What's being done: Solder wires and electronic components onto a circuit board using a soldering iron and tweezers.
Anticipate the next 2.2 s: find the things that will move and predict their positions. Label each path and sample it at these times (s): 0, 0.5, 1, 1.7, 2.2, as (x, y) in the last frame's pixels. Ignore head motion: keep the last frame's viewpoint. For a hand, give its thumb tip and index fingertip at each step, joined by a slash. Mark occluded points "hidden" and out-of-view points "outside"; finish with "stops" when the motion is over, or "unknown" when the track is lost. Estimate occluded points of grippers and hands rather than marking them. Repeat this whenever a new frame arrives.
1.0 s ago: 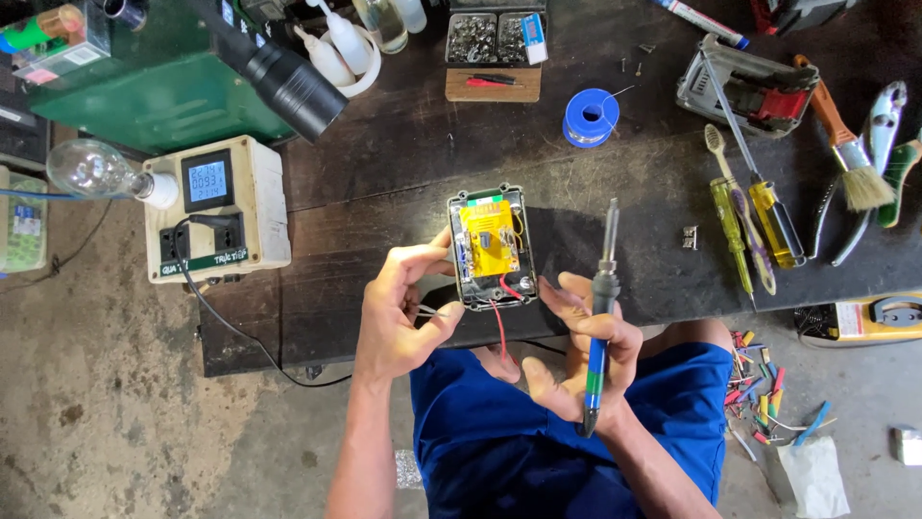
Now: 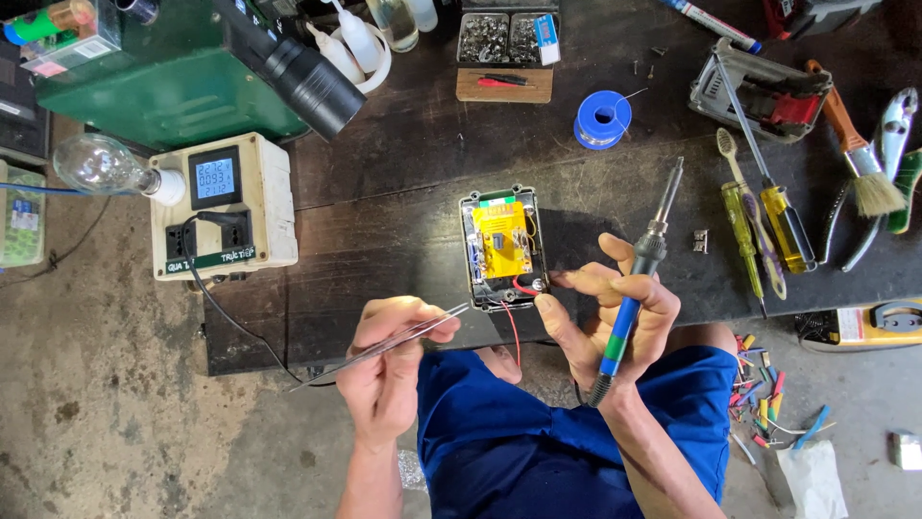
metal tweezers: (382, 347) (441, 348) (464, 325) (464, 316) (464, 312)
left hand: (406, 341)/(422, 310) (473, 341)/(476, 324) (493, 321)/(501, 302) (495, 315)/(497, 293) (500, 302)/(501, 293)
right hand: (545, 303)/(622, 294) (548, 295)/(624, 282) (547, 294)/(620, 282) (543, 284)/(620, 272) (571, 298)/(627, 284)

